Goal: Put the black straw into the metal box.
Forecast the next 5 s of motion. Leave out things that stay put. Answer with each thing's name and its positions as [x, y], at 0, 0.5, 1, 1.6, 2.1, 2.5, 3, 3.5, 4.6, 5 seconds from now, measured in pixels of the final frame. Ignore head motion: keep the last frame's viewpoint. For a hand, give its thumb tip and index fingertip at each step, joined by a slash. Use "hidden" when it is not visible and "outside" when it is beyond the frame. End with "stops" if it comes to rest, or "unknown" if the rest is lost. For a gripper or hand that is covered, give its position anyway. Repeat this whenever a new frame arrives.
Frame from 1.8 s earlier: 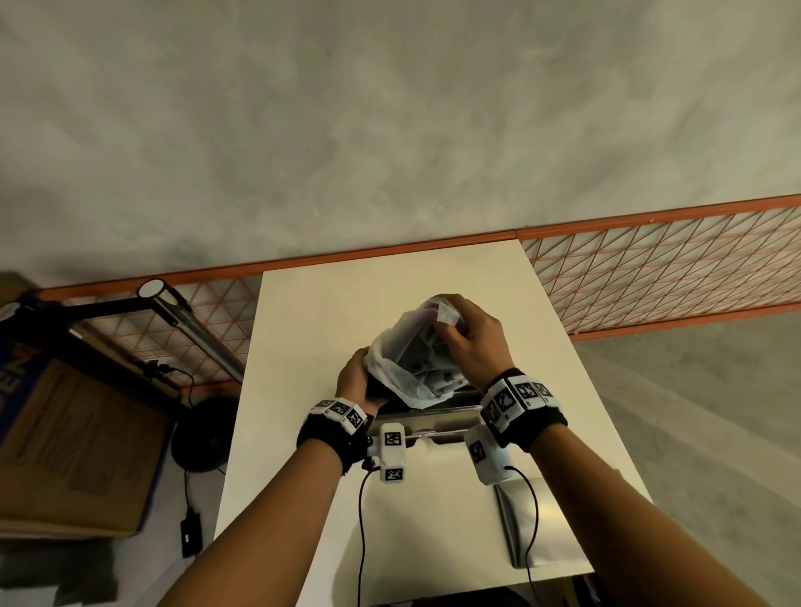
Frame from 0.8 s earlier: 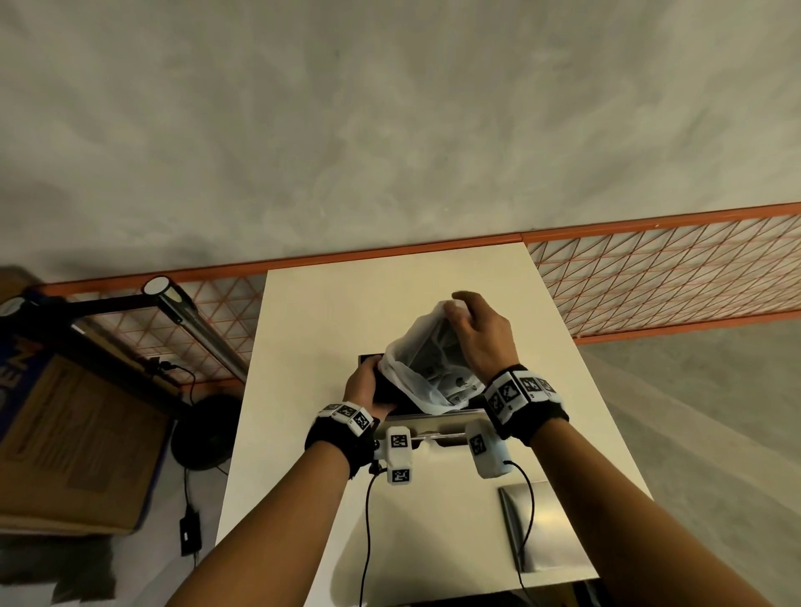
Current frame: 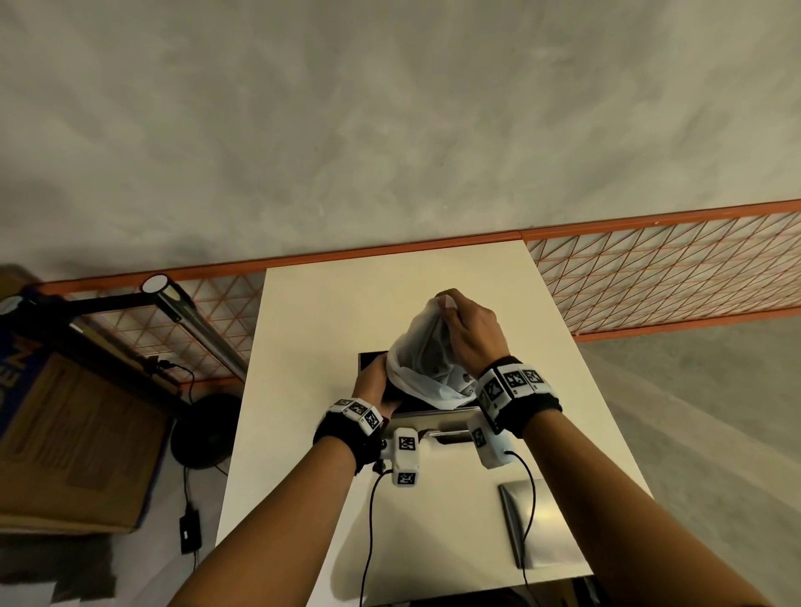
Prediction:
white plastic bag: [428, 357] [434, 361] [436, 373] [411, 358] [441, 370] [434, 364] [438, 359] [447, 348] [429, 346] [430, 343]
left hand: [397, 356]/[403, 361] [393, 361]/[401, 367] [404, 370]/[402, 375] [418, 402]/[407, 371] [427, 403]/[410, 359] [430, 399]/[416, 360] [424, 402]/[404, 356] [412, 401]/[404, 360] [426, 408]/[407, 362] [431, 405]/[411, 362]
right hand: [448, 298]/[436, 307] [448, 303]/[442, 305] [437, 360]/[442, 338] [415, 329]/[423, 335] [442, 366]/[454, 347] [429, 357]/[451, 319] [442, 379]/[459, 347] [465, 363]/[477, 346] [436, 352]/[441, 346] [440, 340]/[440, 338]

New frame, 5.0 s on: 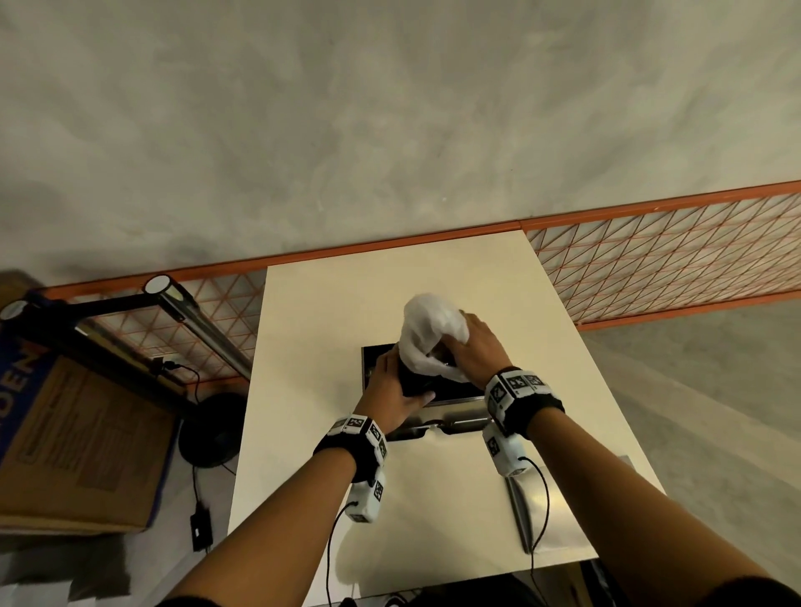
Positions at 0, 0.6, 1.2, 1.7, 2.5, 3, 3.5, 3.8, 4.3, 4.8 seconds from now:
white plastic bag: [432, 333] [449, 334] [492, 284] [482, 315] [450, 295] [343, 364] [265, 490] [263, 523] stops
large bundle of black straws: [429, 380] [435, 378] [445, 364] [440, 368] [448, 363] stops
left hand: [435, 395]/[414, 353] [430, 392]/[409, 351] [433, 404]/[400, 345] [431, 393]/[404, 346] [452, 364]/[426, 324] [314, 371]/[306, 350] [224, 503]/[237, 464] [231, 536]/[252, 499] [227, 571]/[248, 528] [257, 533]/[269, 529]
right hand: [442, 330]/[442, 328] [459, 331]/[458, 347] [499, 288]/[489, 303] [482, 315]/[470, 333] [466, 299]/[471, 290] [374, 347]/[364, 353] [349, 453]/[353, 467] [329, 454]/[337, 428] [328, 526]/[317, 497] [320, 508]/[313, 493]

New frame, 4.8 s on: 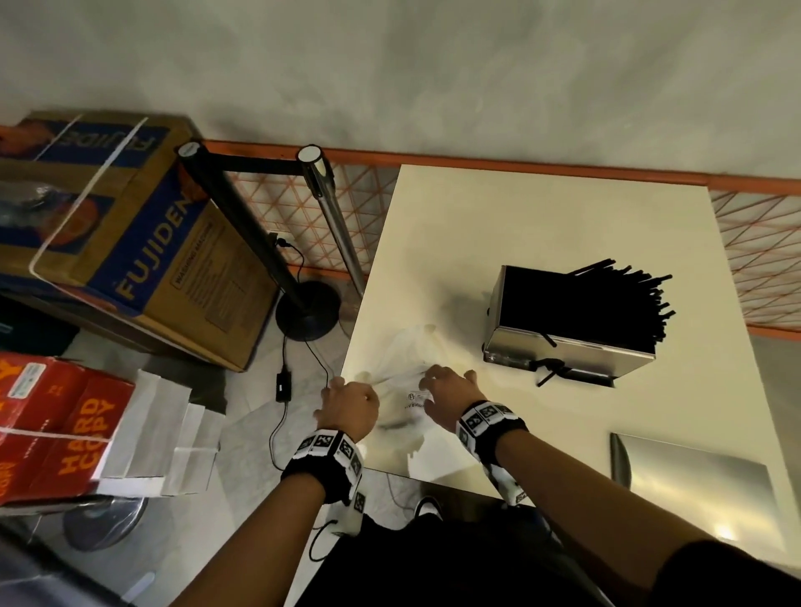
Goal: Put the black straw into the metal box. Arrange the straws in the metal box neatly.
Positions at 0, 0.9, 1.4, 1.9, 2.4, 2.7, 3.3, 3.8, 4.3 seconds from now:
white plastic bag: [398, 394] [463, 354] stops
large bundle of black straws: [597, 307] [597, 307] [600, 306] [599, 321] [603, 322] [603, 322] [602, 318] stops
open metal box: [569, 329] [569, 329] [574, 329] [570, 345] stops
left hand: [370, 401]/[379, 401] [520, 305]/[505, 291] [502, 306]/[490, 307] [501, 326]/[492, 325] [563, 375]/[549, 301] [600, 368]/[569, 289] [592, 359]/[568, 288] [581, 343]/[564, 289] [581, 346]/[565, 292]
right hand: [428, 400]/[421, 386] [675, 315]/[671, 295] [659, 333]/[645, 326] [663, 341]/[646, 352] [662, 320]/[674, 311] [642, 315]/[657, 302] [638, 308]/[613, 318] [613, 340]/[621, 317] [595, 353]/[603, 343]

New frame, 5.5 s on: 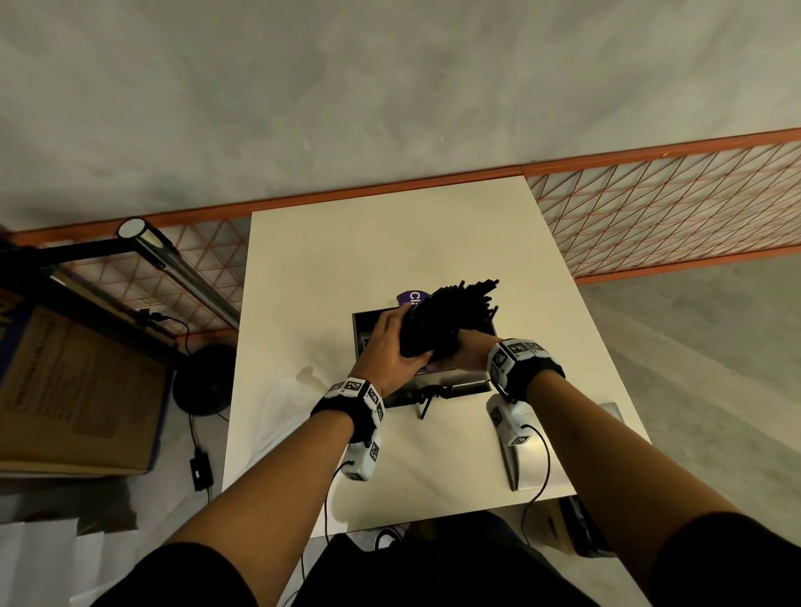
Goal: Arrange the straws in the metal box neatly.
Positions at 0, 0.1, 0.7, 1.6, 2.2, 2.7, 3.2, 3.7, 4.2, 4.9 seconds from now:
left hand: [428, 350]/[409, 305] [426, 351]/[411, 306] [438, 363]/[414, 306] [444, 369]/[414, 307] [428, 350]/[405, 310] [426, 347]/[404, 309] [424, 350]/[407, 311] [429, 355]/[408, 310] stops
right hand: [429, 365]/[428, 345] [432, 361]/[430, 344] [439, 356]/[438, 337] [452, 342]/[438, 336] [488, 325]/[476, 321] [493, 362]/[497, 345] [451, 349]/[453, 347] [446, 329]/[459, 326] [453, 327]/[481, 317] [454, 320]/[453, 318]

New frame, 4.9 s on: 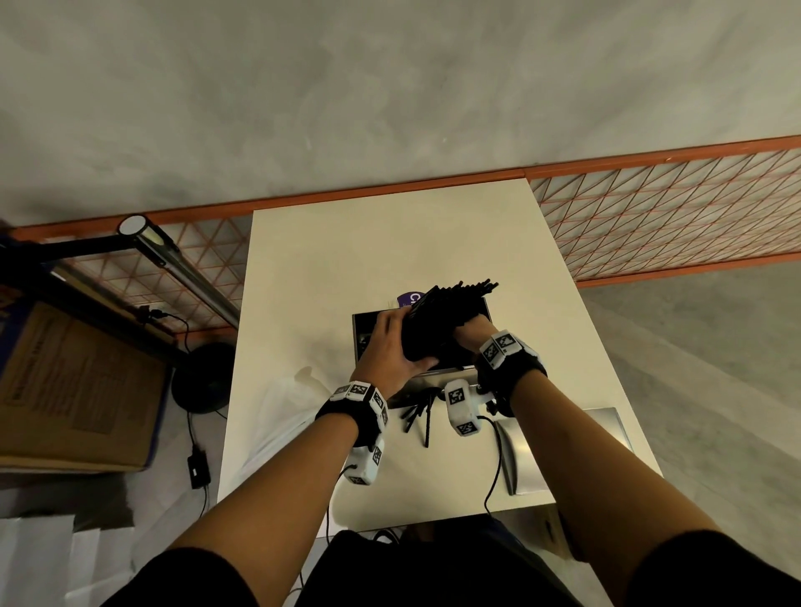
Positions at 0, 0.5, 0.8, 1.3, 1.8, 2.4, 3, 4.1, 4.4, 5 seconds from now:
large bundle of black straws: [442, 322] [443, 323] [442, 322] [455, 322] [459, 325] [460, 329] [456, 332] stops
small bunch of black straws: [419, 413] [419, 413] [419, 413] [419, 413] [419, 413] [419, 413] [409, 414] [402, 427] stops
left hand: [434, 360]/[410, 313] [435, 360]/[409, 312] [438, 361]/[404, 305] [445, 359]/[426, 298] [437, 355]/[431, 301] [447, 375]/[427, 307] [429, 379]/[412, 324] stops
right hand: [454, 323]/[453, 320] [454, 320]/[459, 320] [464, 297]/[470, 303] [458, 307]/[457, 318] [493, 296]/[503, 305] [508, 305]/[514, 295] [420, 397]/[427, 411] [414, 408]/[414, 415] [419, 410]/[420, 403] [413, 414]/[411, 414]

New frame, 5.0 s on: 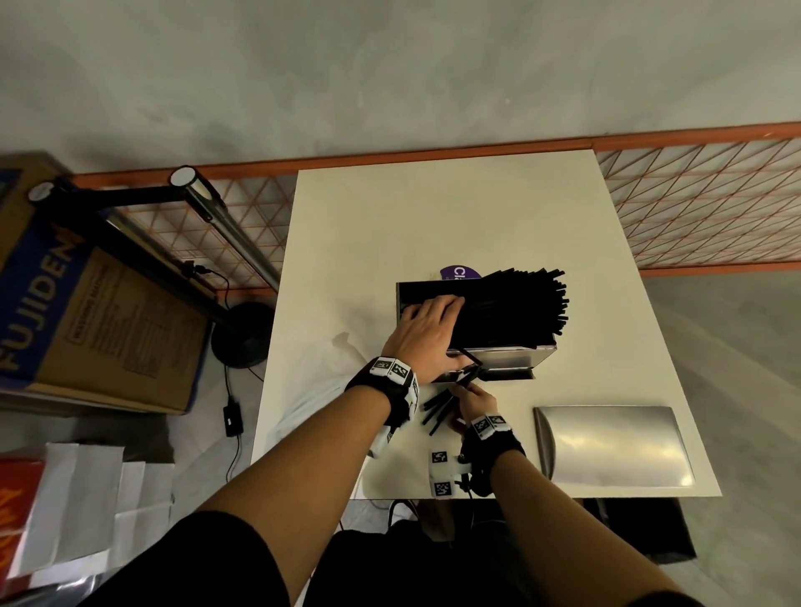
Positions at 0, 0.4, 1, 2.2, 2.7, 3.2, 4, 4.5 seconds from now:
large bundle of black straws: [506, 308] [505, 310] [501, 308] [497, 306] [490, 306] [498, 306] [505, 351] [500, 355]
small bunch of black straws: [447, 403] [427, 431] [457, 374] hidden hidden hidden hidden hidden
left hand: [470, 358]/[458, 299] [472, 359]/[460, 299] [420, 275]/[427, 271] [455, 324]/[466, 298] [465, 340]/[456, 282] [474, 338]/[469, 280] [484, 390]/[469, 316] [490, 390]/[478, 316]
right hand: [449, 390]/[447, 390] [410, 455]/[410, 454] [443, 401]/[449, 408] [527, 267]/[527, 274] [522, 274]/[530, 261] [532, 274]/[523, 271] [530, 300]/[516, 298] [509, 331]/[501, 321]

